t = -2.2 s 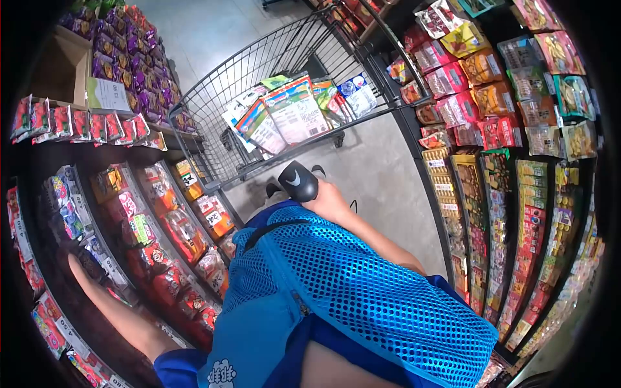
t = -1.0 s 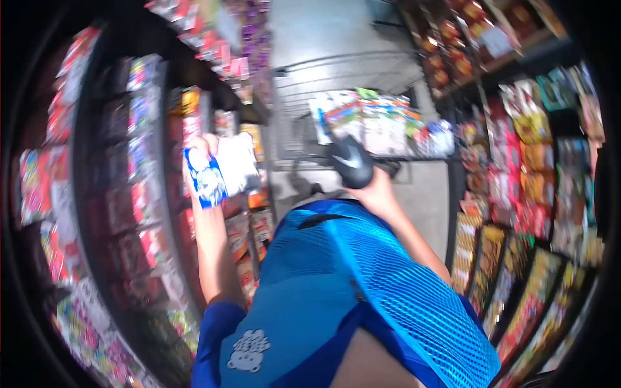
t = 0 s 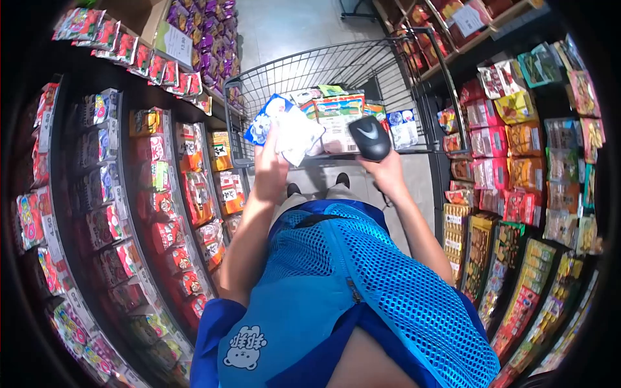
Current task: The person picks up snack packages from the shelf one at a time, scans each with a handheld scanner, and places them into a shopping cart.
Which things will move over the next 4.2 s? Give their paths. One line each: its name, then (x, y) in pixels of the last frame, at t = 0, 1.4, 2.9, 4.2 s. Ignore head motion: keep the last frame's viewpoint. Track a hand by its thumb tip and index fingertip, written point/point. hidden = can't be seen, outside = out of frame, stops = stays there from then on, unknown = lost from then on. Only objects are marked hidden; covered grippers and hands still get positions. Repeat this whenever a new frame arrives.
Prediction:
black handheld barcode scanner: (370, 139) (343, 92) (331, 149) (415, 181)
blue and white candy packet: (284, 129) (276, 109) (238, 110) (354, 113)
left hand: (275, 127)/(284, 114) (253, 120)/(272, 109) (219, 114)/(231, 112) (341, 118)/(333, 113)
right hand: (360, 159)/(365, 146) (320, 115)/(325, 106) (335, 181)/(330, 162) (409, 194)/(411, 194)

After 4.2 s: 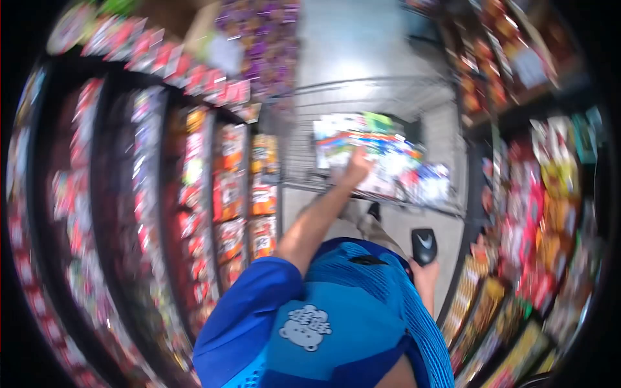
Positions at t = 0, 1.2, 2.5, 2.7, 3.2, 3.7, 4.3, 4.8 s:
black handheld barcode scanner: (423, 246) (366, 225) (428, 208) (396, 206) (379, 207) (430, 243) (452, 262) (522, 214)
blue and white candy packet: hidden (133, 127) (341, 156) (340, 157) (334, 158) (368, 172) (398, 200) (398, 200)
left hand: (371, 158)/(365, 150) (117, 136)/(120, 133) (335, 158)/(341, 147) (334, 158)/(339, 146) (327, 158)/(331, 147) (361, 173)/(361, 169) (385, 192)/(377, 175) (333, 203)/(321, 194)
right hand: (411, 258)/(414, 259) (354, 243)/(361, 237) (422, 226)/(425, 220) (393, 226)/(395, 224) (375, 235)/(377, 225) (419, 259)/(428, 249) (437, 269)/(438, 268) (512, 211)/(511, 208)

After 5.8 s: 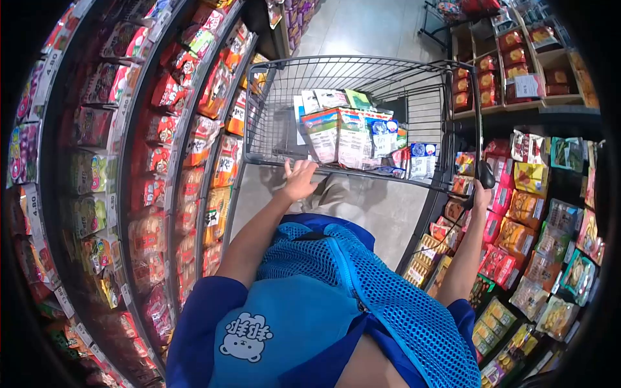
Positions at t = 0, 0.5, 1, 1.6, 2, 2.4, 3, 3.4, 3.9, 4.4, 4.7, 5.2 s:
black handheld barcode scanner: (485, 176) (457, 224) (427, 282) (402, 317) (386, 336) (383, 336) (376, 344) (377, 341) (374, 344) (374, 351) (329, 372) (276, 383)
black wire shopping cart: (354, 118) (337, 156) (319, 198) (307, 231) (305, 244) (305, 243) (306, 249) (303, 245) (303, 247) (308, 249) (308, 262) (308, 262)
large red-edged rice cracker bag: (321, 136) (321, 136) (321, 136) (321, 136) (321, 136) (269, 242) (264, 227) (253, 234) (245, 244) (231, 249) (268, 302) (247, 320)
left hand: (315, 183)/(316, 168) (282, 226)/(281, 213) (262, 266)/(263, 254) (257, 296)/(254, 284) (258, 305)/(253, 293) (257, 263)/(250, 250) (249, 244)/(248, 236) (236, 249)/(230, 241) (233, 268)/(225, 259) (202, 304)/(204, 296) (226, 343)/(232, 339) (210, 371)/(214, 368)
right hand: (476, 179)/(478, 177) (447, 228)/(453, 224) (414, 286)/(422, 281) (391, 320)/(397, 316) (374, 337)/(379, 335) (372, 339)/(377, 336) (364, 344)/(368, 342) (364, 343)/(370, 340) (364, 346)/(367, 345) (362, 352)/(369, 349) (316, 372)/(328, 365) (268, 382)/(269, 379)

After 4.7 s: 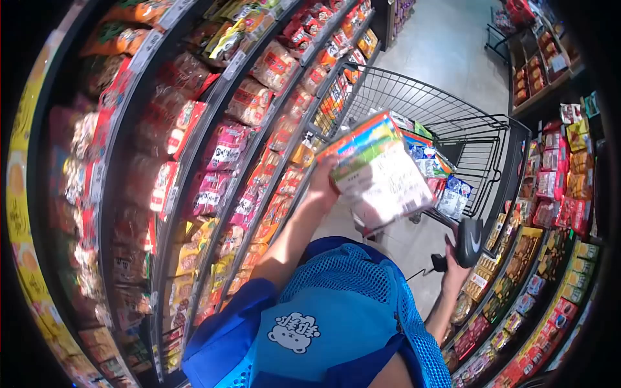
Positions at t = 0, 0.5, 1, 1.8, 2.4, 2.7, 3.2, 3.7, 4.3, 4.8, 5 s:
black handheld barcode scanner: (469, 242) (405, 224) (345, 232) (334, 254) (341, 267) (363, 250) (370, 247) (312, 236) (359, 257) (377, 239) (382, 234)
large red-edged rice cracker bag: (376, 173) (332, 208) (285, 211) (283, 221) (294, 228) (277, 190) (259, 162) (257, 160) (254, 156) (371, 229) (360, 246)
left hand: (333, 155)/(343, 154) (267, 214)/(278, 214) (232, 234)/(239, 220) (249, 250)/(250, 226) (266, 256)/(270, 233) (261, 236)/(256, 209) (247, 198)/(240, 177) unknown
right hand: (448, 247)/(466, 230) (380, 240)/(388, 227) (321, 247)/(326, 234) (308, 263)/(319, 248) (317, 273)/(326, 262) (342, 264)/(349, 253) (362, 264)/(365, 262) (307, 261)/(313, 257) (336, 275)/(340, 265) (376, 246)/(365, 230) (360, 254)/(358, 231)

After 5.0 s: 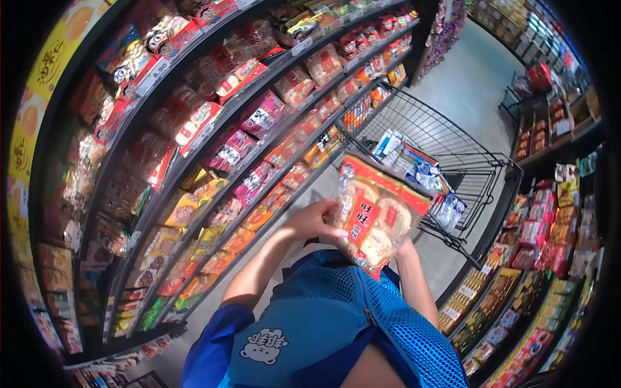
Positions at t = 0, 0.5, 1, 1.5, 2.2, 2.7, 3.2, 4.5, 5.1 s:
black handheld barcode scanner: (398, 206) (403, 207) (406, 201) (442, 225) (446, 205) (477, 161) (489, 121) (498, 69) (482, 49)
black wire shopping cart: (427, 165) (427, 165) (427, 165) (427, 165) (433, 155) (461, 125) (467, 100) (467, 84) (467, 84)
blue and white candy packet: (417, 184) (417, 184) (417, 184) (417, 184) (417, 184) (417, 184) (417, 184) (464, 74) (454, 18)
large red-edged rice cracker bag: (376, 215) (261, 83) (258, 45) (262, 49) (262, 49) (262, 49) hidden hidden hidden
left hand: (345, 235)/(346, 205) (257, 104)/(250, 103) (258, 46)/(241, 64) (354, 133)/(355, 117) (381, 149)/(376, 139) (420, 115)/(413, 108) (436, 86)/(428, 83) (474, 51)/(474, 53) (452, 12)/(455, 13)
right hand: (379, 219)/(377, 202) (394, 225)/(394, 215) (393, 215)/(393, 208) (428, 226)/(439, 229) (436, 205)/(438, 208) (470, 162)/(474, 165) (484, 121)/(486, 125) (493, 67)/(494, 68) (478, 51)/(478, 50)

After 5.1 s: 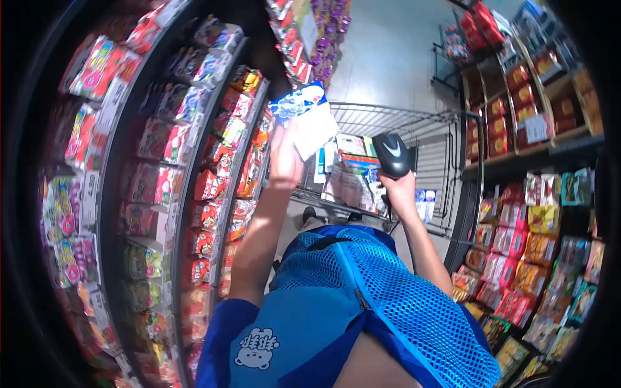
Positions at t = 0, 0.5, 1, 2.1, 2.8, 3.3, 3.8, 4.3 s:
black handheld barcode scanner: (390, 155) (299, 157) (299, 157) (380, 161) (419, 191) (425, 221) (416, 204) (395, 191)
blue and white candy packet: (375, 181) (375, 181) (375, 181) (375, 181) (375, 181) (368, 193) (336, 175) (300, 138)
blue and white candy packet: (305, 119) (248, 116) (248, 116) (230, 86) (225, 37) (220, 35) stops
left hand: (291, 120)/(303, 109) (230, 124)/(238, 113) (233, 123)/(240, 112) (229, 94)/(228, 92) (216, 35)/(207, 49) (373, 180)/(368, 172) (347, 149)/(350, 149) (292, 135)/(305, 128)
right hand: (380, 175)/(381, 167) (301, 184)/(300, 179) (300, 188)/(298, 178) (370, 184)/(367, 163) (404, 204)/(406, 190) (412, 233)/(415, 225) (407, 219)/(412, 207) (388, 210)/(393, 197)

